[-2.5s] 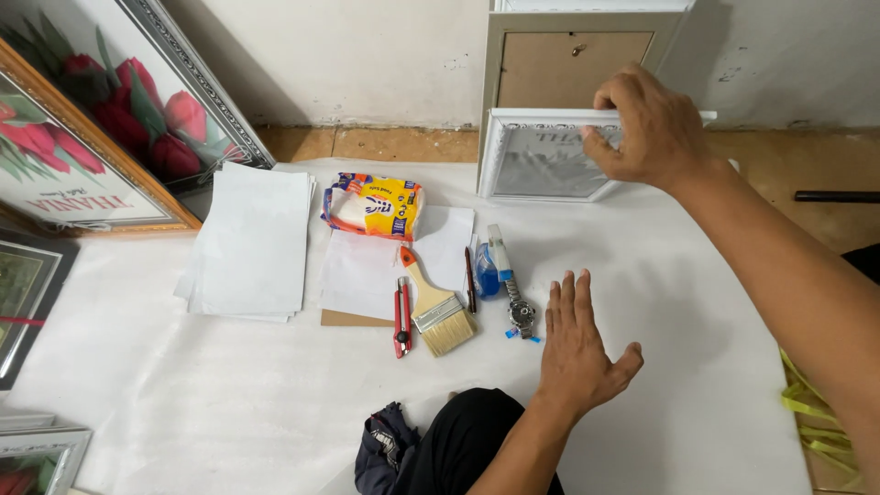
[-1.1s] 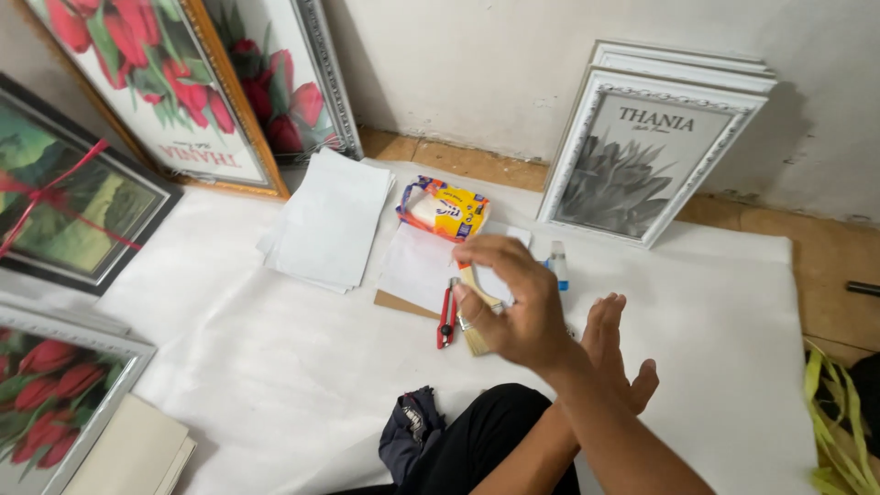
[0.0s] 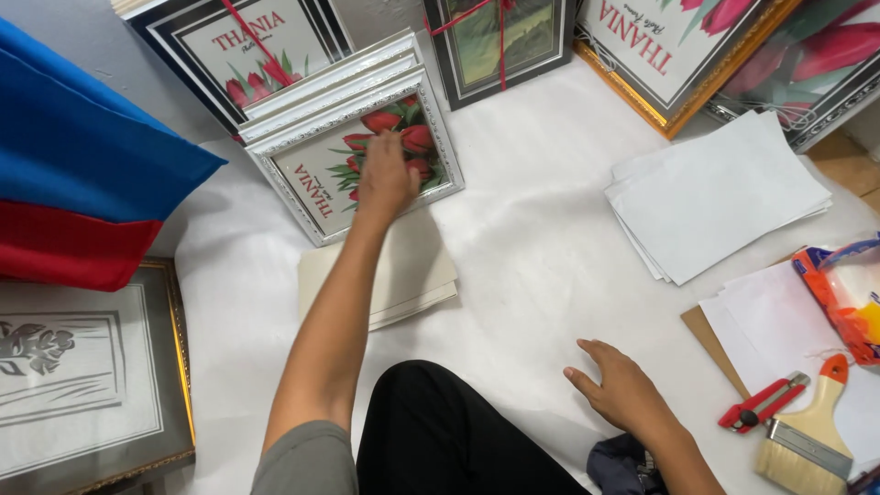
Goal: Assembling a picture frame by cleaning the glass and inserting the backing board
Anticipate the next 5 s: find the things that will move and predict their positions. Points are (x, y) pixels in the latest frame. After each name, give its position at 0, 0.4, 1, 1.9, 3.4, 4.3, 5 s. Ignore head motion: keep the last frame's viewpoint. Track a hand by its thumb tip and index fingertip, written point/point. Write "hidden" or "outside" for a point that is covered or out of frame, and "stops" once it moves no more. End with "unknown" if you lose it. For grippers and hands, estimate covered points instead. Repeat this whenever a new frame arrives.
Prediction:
silver picture frame with grey-green back: (357, 158) (352, 155) (408, 176) (628, 314) (607, 323) stops
brown backing board: hidden hidden hidden (641, 318) (605, 321) stops
dark grey cloth with red print: (626, 465) (626, 465) (626, 465) (626, 465) (607, 308) (616, 342) (645, 343)
left hand: (412, 172)/(393, 134) (364, 146)/(343, 98) (424, 195)/(424, 183) (670, 362)/(673, 356) (589, 312)/(602, 305) (621, 307)/(618, 301) (619, 347)/(613, 337)
right hand: (570, 371)/(582, 347) (573, 362)/(585, 347) (658, 319)/(651, 316) (835, 348)/(850, 340) (779, 358)/(780, 346) (642, 348)/(666, 319) (683, 333)/(686, 325)

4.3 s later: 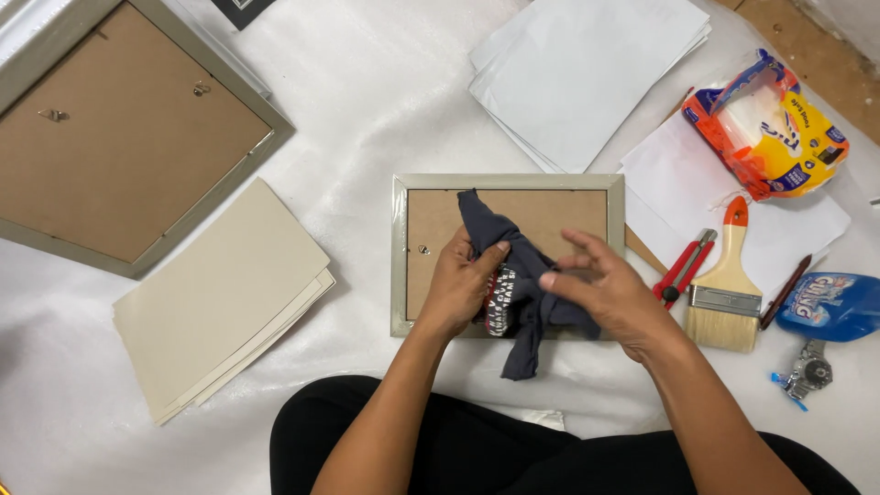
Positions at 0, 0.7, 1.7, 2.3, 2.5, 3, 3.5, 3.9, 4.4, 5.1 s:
dark grey cloth with red print: (516, 282) (541, 273) (588, 255) (555, 283) (555, 272) (554, 281) (555, 261) (570, 233) (545, 255) (523, 227)
left hand: (507, 246)/(503, 237) (512, 305)/(504, 291) (511, 281)/(496, 220) (504, 269)/(508, 259) (480, 257)/(504, 254) (492, 291)/(494, 287) (509, 269)/(497, 268) (517, 251)/(504, 265) (569, 285)/(536, 267) (515, 252)/(521, 229)
right hand: (541, 289)/(561, 235) (579, 260)/(580, 248) (646, 226)/(633, 207) (627, 292)/(609, 264) (634, 252)/(618, 235) (602, 276)/(616, 249) (609, 249)/(617, 254) (633, 230)/(651, 228) (602, 248)/(580, 237) (566, 249)/(546, 259)

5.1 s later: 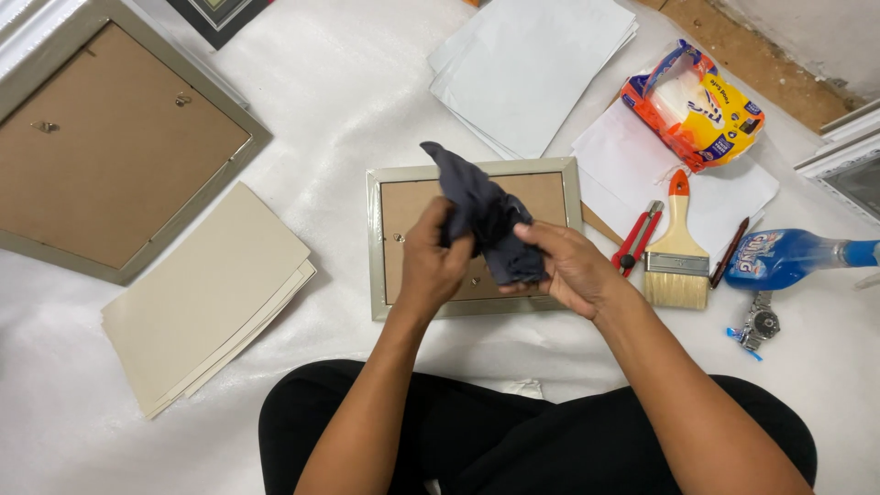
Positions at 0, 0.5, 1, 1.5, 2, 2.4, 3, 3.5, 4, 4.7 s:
dark grey cloth with red print: (484, 216) (538, 230) (522, 254) (507, 234) (363, 193) (325, 201) (306, 184) (308, 184) (303, 185) (312, 179)
paintbrush with orange-tipped handle: (677, 243) (677, 243) (677, 243) (677, 243) (681, 248) (682, 235) (417, 296) (515, 292) (458, 309) (401, 188)
left hand: (473, 230)/(476, 208) (392, 225)/(381, 193) (418, 246)/(383, 213) (486, 254)/(492, 226) (351, 203)/(335, 194) (300, 214)/(258, 202) (307, 226)/(312, 189) (309, 227)/(318, 192) (303, 228)/(311, 192) (309, 224)/(320, 190)
right hand: (517, 224)/(502, 236) (542, 243)/(552, 216) (525, 268)/(520, 237) (519, 242)/(508, 214) (648, 247)/(697, 232) (658, 240)/(700, 238) (430, 305)/(427, 278) (533, 300)/(524, 281) (458, 299)/(468, 290) (414, 172)/(421, 169)

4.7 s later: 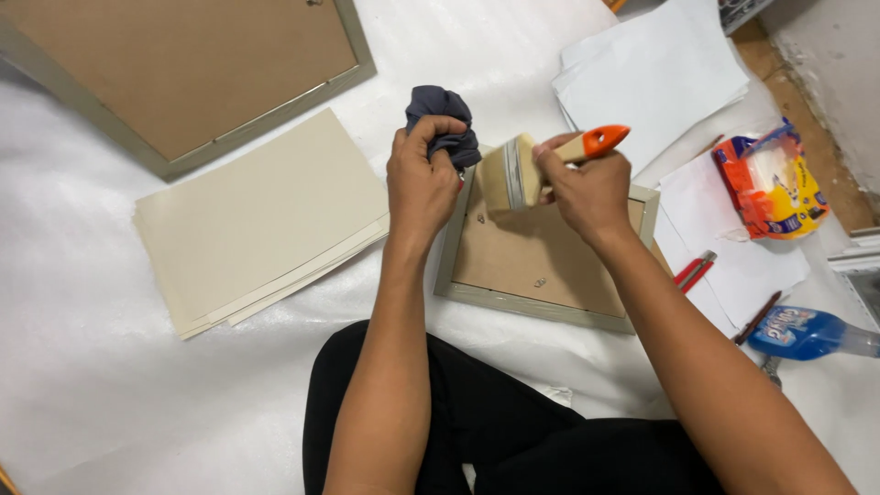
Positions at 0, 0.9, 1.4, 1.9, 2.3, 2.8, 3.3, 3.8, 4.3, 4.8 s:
dark grey cloth with red print: (443, 121) (455, 136) (439, 131) (452, 142) (469, 148) (566, 381) (564, 372) stops
paintbrush with orange-tipped handle: (539, 164) (650, 306) (506, 273) (537, 183) (737, 231) (673, 303) (670, 317) stops
left hand: (440, 164)/(468, 135) (449, 174)/(479, 152) (437, 168)/(465, 140) (445, 176)/(476, 152) (461, 183)/(493, 163) (566, 371)/(586, 363) (480, 208)/(468, 206) (476, 213)/(471, 218) stops
right hand: (547, 153)/(550, 153) (635, 305)/(636, 300) (512, 267)/(514, 261) (539, 179)/(545, 170) (735, 222)/(743, 237) (666, 282)/(690, 264) (659, 274)/(644, 269) (645, 273)/(630, 269) (639, 278)/(624, 270) (641, 283)/(626, 270)

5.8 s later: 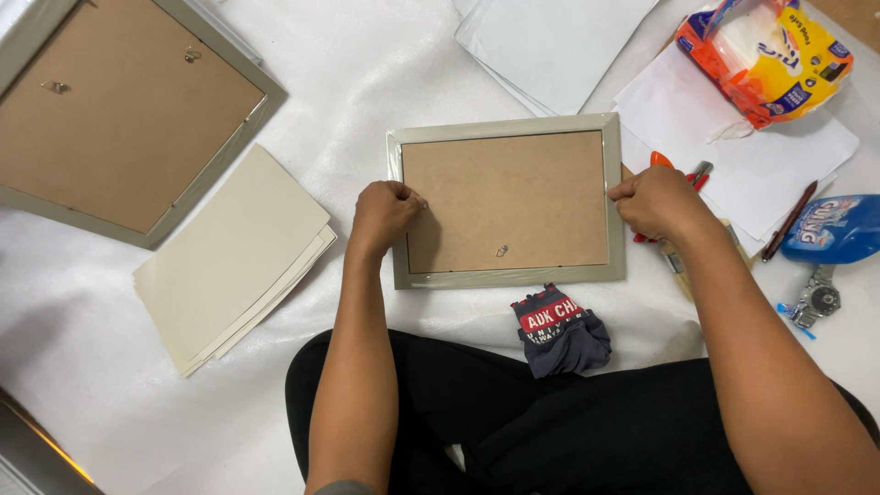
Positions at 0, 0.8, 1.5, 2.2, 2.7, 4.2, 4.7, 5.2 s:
silver picture frame with grey-green back: (505, 201) (505, 201) (505, 201) (505, 201) (505, 201) (495, 167) (508, 172) (508, 172)
brown backing board: (505, 201) (502, 201) (491, 207) (504, 93) (381, 4) (396, 15) stops
clear plastic film: hidden hidden hidden (499, 211) (499, 211) (495, 167) (496, 186) (496, 245)
left hand: (416, 202)/(417, 207) (416, 200)/(415, 196) (400, 168)/(371, 150) (279, 138)/(285, 130) (368, 151)/(330, 126) (438, 186)/(418, 154) (422, 221)/(429, 221) (449, 264)/(464, 266)
right hand: (632, 212)/(616, 198) (626, 213)/(612, 199) (585, 198)/(602, 202) (612, 125)/(599, 123) (478, 11)/(478, 13) (561, 189)/(585, 148) (556, 203)/(565, 186) (539, 259)/(521, 196)

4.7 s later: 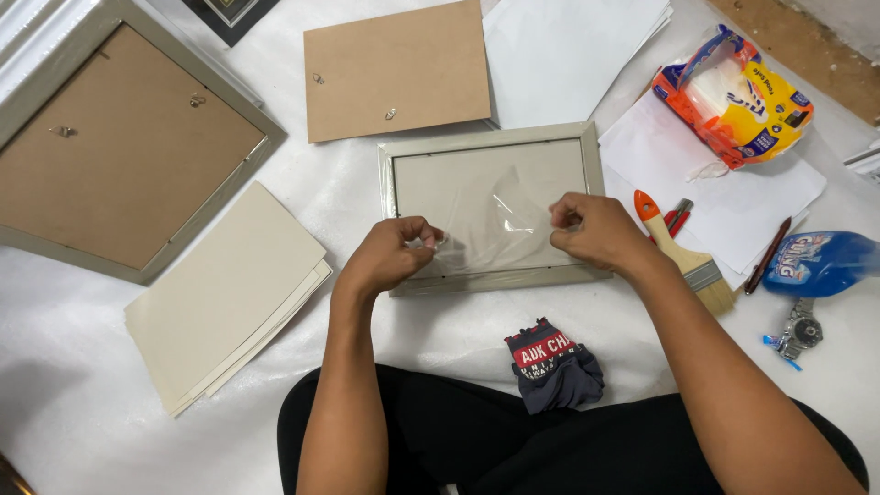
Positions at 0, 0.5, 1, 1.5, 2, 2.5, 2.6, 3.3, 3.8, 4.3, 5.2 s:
dark grey cloth with red print: (554, 367) (554, 367) (557, 352) (667, 328) (659, 332) stops
clear plastic film: (495, 224) (495, 280) (522, 326) (559, 332) (509, 338) stops
red tulip print with cream back: (491, 206) (491, 206) (491, 206) (491, 206) (491, 206) (491, 206) (491, 206) (493, 201) (488, 196) (512, 194) (197, 210)
left hand: (425, 256)/(432, 256) (450, 299)/(465, 301) (519, 336)/(525, 298) (552, 371)/(547, 333) (472, 251)/(438, 228) (486, 262)/(418, 221) (488, 260)/(417, 220) (491, 262)/(420, 210) (508, 262)/(436, 209) (466, 265)/(426, 211) (227, 239)/(234, 252)
right hand: (551, 240)/(559, 225) (537, 293)/(518, 234) (565, 368)/(557, 334) (645, 327)/(639, 296) (563, 255)/(588, 224) (524, 270)/(568, 234) (520, 273)/(567, 233) (515, 271)/(553, 229) (521, 244)/(573, 190) (595, 196)/(607, 184) (613, 204)/(620, 194)

